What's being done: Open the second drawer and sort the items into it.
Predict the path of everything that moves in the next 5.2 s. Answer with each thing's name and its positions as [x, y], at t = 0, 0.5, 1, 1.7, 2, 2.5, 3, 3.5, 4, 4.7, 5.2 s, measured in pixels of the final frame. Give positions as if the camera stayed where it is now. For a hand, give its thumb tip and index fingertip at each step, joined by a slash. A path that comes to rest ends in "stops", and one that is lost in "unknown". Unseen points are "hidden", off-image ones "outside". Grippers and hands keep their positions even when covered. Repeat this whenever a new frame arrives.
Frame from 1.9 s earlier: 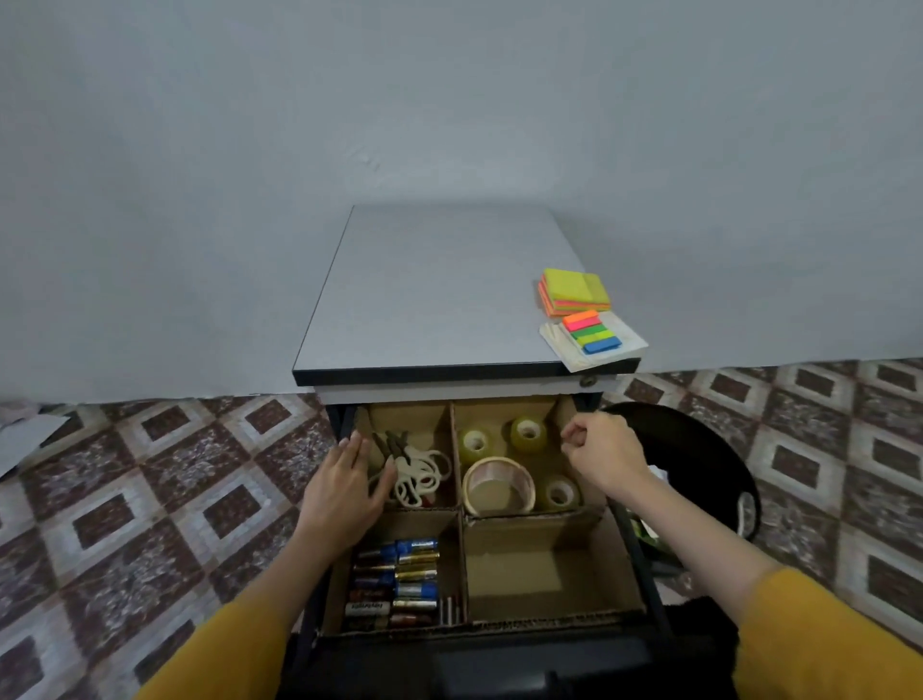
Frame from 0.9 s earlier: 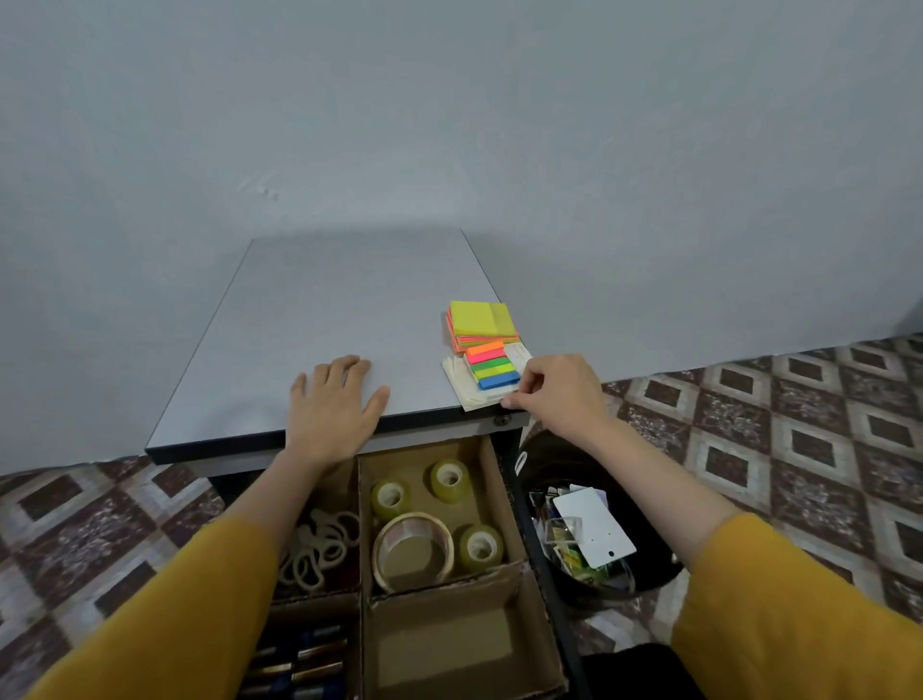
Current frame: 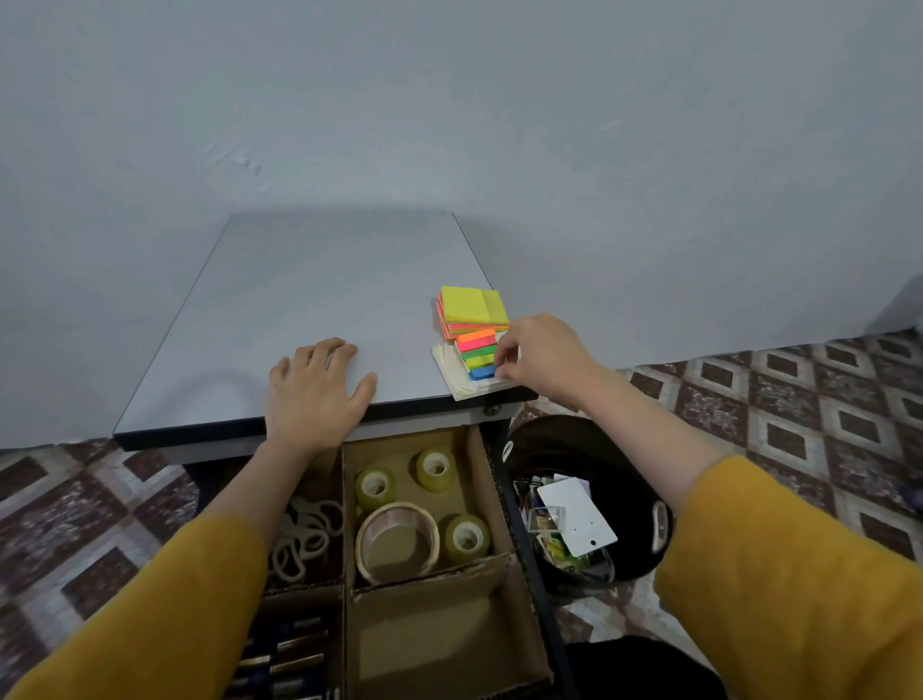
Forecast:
blue sticky flag pad: [483, 372] [484, 375] [486, 377] [484, 373] [487, 375] [487, 371] [531, 343] [526, 336] [525, 340] [528, 340] [548, 354]
yellow sticky flag pad: [480, 362] [480, 362] [480, 362] [480, 362] [480, 362] [480, 362] [480, 362] [480, 362] [480, 362] [501, 366] [500, 385]
left hand: [372, 370]/[350, 346] [371, 370]/[350, 344] [370, 373]/[349, 345] [369, 372]/[348, 345] [370, 372]/[349, 345] [370, 371]/[350, 344] [450, 349]/[449, 348] [485, 347]/[482, 349] [477, 352]/[476, 356] [490, 361]/[490, 350] [487, 391]/[490, 377]
right hand: [493, 361]/[491, 359] [495, 366]/[494, 366] [493, 367]/[495, 364] [495, 371]/[492, 362] [503, 372]/[490, 365] [499, 373]/[492, 366] [545, 357]/[535, 349] [537, 351]/[525, 342] [536, 356]/[525, 348] [538, 358]/[527, 352] [549, 373]/[541, 359]

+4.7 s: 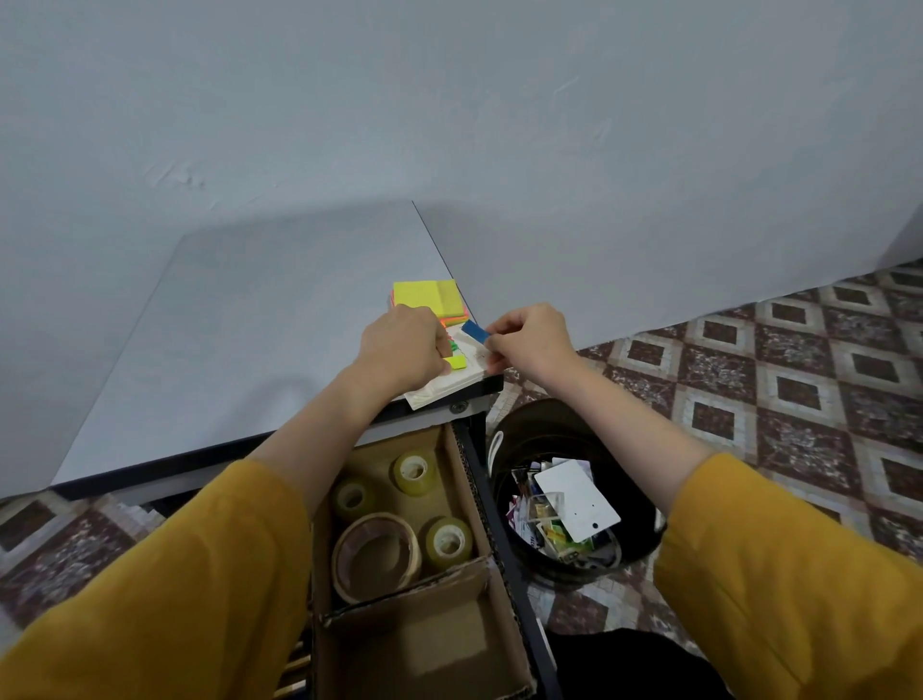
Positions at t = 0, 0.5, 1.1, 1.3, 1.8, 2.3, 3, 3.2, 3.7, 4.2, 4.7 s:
blue sticky flag pad: [476, 332] [485, 345] [391, 537] [376, 526] [375, 519] [378, 512] [382, 512] [382, 511] [383, 515] [383, 517] [376, 556]
yellow sticky flag pad: [456, 362] [440, 376] [391, 656] [413, 674] outside outside outside outside stops
left hand: [446, 358]/[446, 345] [431, 394]/[431, 380] [387, 673]/[387, 659] [408, 677]/[411, 659] [390, 653]/[393, 657] [387, 672]/[397, 664] [389, 691]/[403, 690] [387, 693]/outside outside [385, 658]/[396, 661] [303, 555]/[302, 540]
right hand: [497, 347]/[484, 343] [500, 365]/[491, 351] [405, 537]/[396, 530] [388, 527]/[380, 514] [386, 519]/[378, 510] [389, 512]/[381, 505] [392, 511]/[384, 502] [392, 509]/[383, 500] [393, 512]/[384, 503] [392, 514]/[385, 501] [394, 557]/[381, 548]

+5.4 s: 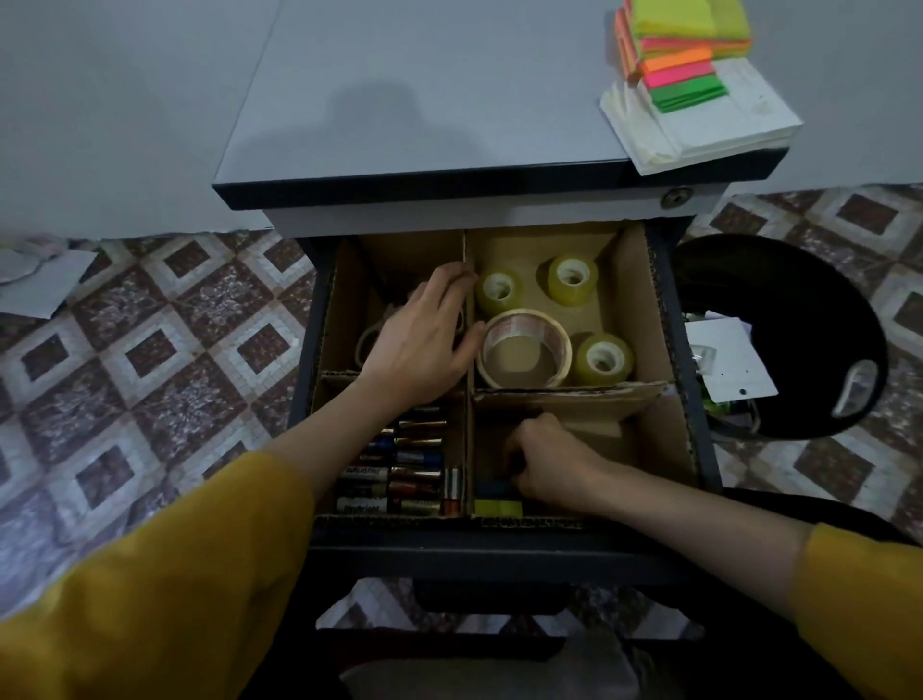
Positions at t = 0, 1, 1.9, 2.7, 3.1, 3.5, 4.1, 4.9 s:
green sticky flag pad: [688, 94] [688, 94] [688, 94] [688, 94] [688, 94] [700, 93] [713, 116] [706, 121]
left hand: [488, 318]/[475, 267] [484, 320]/[473, 272] [478, 293]/[477, 261] [644, 98]/[640, 102] [699, 77]/[695, 52] [700, 75]/[693, 68] [706, 91]/[694, 99] [691, 129]/[699, 102]
right hand: [513, 468]/[503, 461] [529, 462]/[524, 446] [542, 449]/[525, 451] [782, 189]/[752, 194] [752, 126]/[752, 92] stops

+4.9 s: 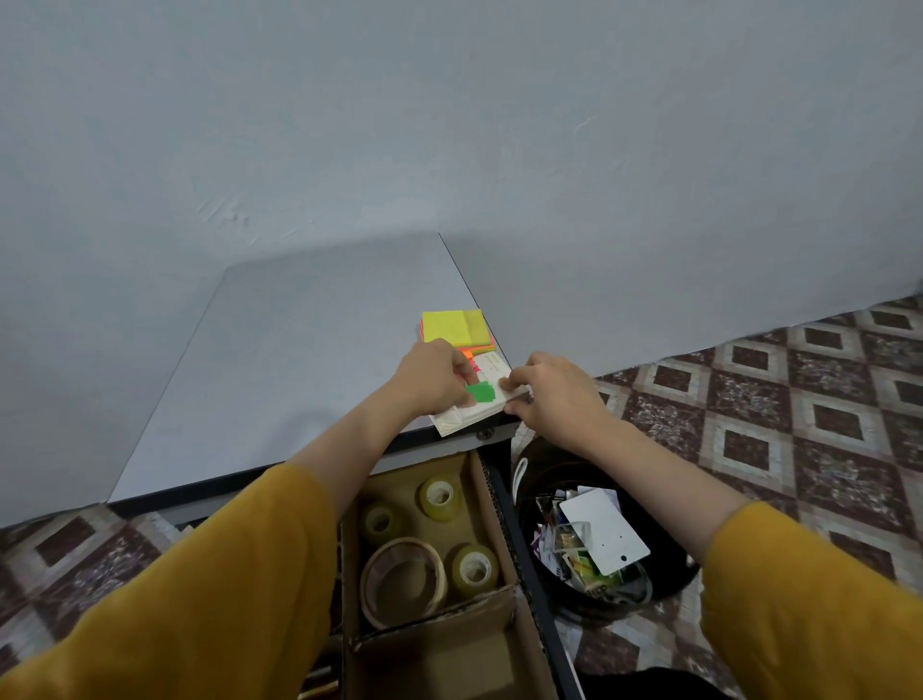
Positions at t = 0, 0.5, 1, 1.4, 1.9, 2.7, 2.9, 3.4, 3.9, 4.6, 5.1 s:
green sticky flag pad: [480, 391] [473, 384] [480, 385] [414, 375] [384, 394] [391, 391] [392, 390] [391, 389] [392, 390] [390, 389] [347, 529]
pink sticky flag pad: [475, 368] [475, 368] [475, 368] [475, 368] [475, 368] [475, 368] [446, 373] [448, 376] [451, 378] [448, 381] [449, 507]
left hand: [470, 399]/[473, 380] [462, 390]/[473, 377] [475, 375]/[479, 365] [407, 371]/[408, 364] [383, 384]/[379, 374] [383, 385]/[384, 377] [383, 385]/[384, 378] [384, 385]/[385, 379] [385, 385]/[385, 380] [383, 385]/[382, 378] [345, 527]/[353, 513]
right hand: [501, 399]/[497, 374] [501, 398]/[497, 375] [491, 404]/[499, 380] [489, 399]/[494, 381] [461, 409]/[473, 360] [454, 360]/[446, 361] [455, 361]/[448, 364] [456, 373]/[453, 373] [470, 374]/[458, 372] [455, 369]/[454, 374] [453, 514]/[440, 506]

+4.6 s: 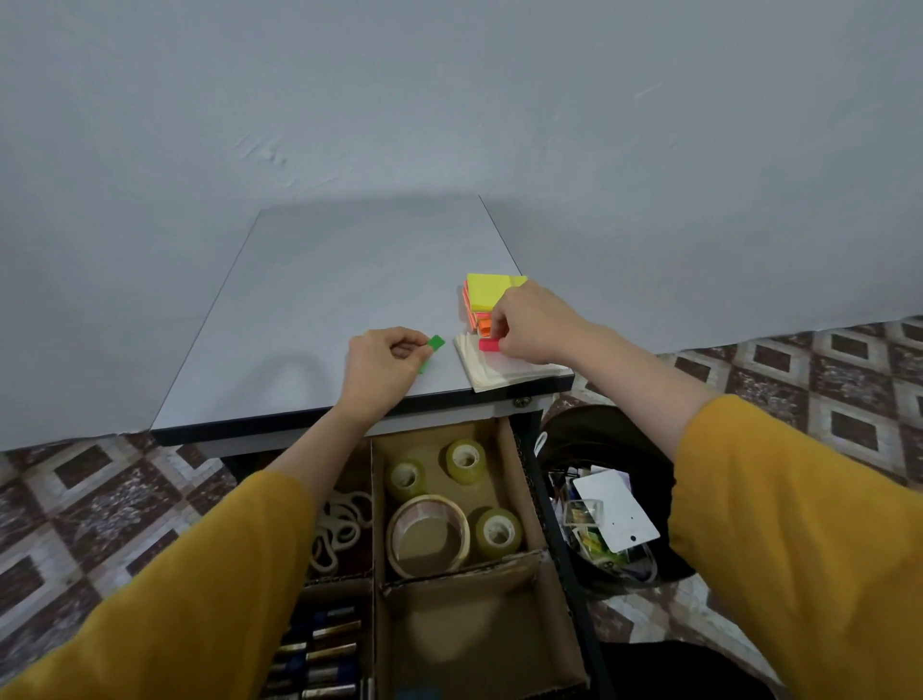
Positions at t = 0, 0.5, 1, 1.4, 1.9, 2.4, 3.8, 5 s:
green sticky flag pad: [431, 348] [392, 477] [427, 621] [436, 694] [439, 682] [437, 679] [436, 682] [417, 680]
pink sticky flag pad: [490, 345] [492, 455] [460, 510] [433, 522] [427, 525] [426, 526] [428, 524] [415, 652]
left hand: [426, 343]/[424, 335] [390, 476]/[398, 463] [434, 608]/[438, 594] [430, 644]/[436, 642] [435, 622]/[444, 625] [434, 622]/[442, 622] [438, 647]/[464, 641] [389, 525]/[370, 466]
right hand: [501, 334]/[497, 339] [497, 475]/[483, 467] [467, 520]/[455, 515] [439, 523]/[426, 509] [435, 526]/[423, 516] [436, 527]/[422, 519] [441, 526]/[424, 516] [430, 634]/[416, 630]

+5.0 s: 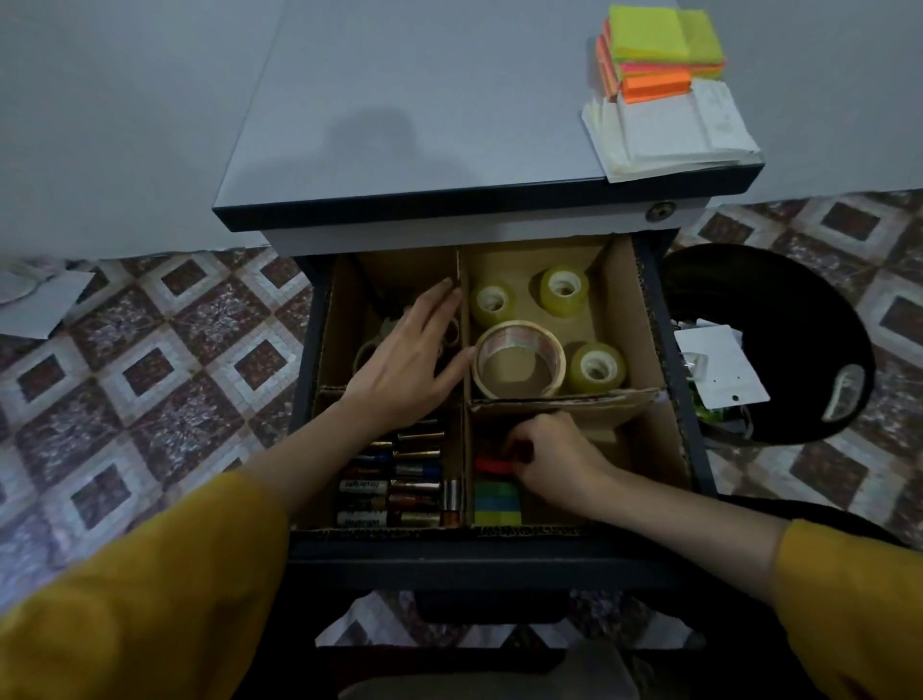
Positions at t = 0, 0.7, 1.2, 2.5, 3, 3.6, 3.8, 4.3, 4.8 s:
left hand: [477, 344]/[455, 281] [474, 342]/[457, 281] [475, 340]/[458, 278] [476, 341]/[457, 281] [476, 344]/[457, 282] [473, 340]/[458, 277] [473, 339]/[458, 277] [462, 323]/[453, 278] [519, 217]/[514, 227]
right hand: [513, 454]/[497, 448] [514, 465]/[497, 463] [535, 457]/[524, 452] [522, 469]/[515, 459] [508, 477]/[509, 464] [513, 471]/[511, 460] [523, 461]/[511, 455] [555, 432]/[535, 432] [710, 190]/[688, 201]

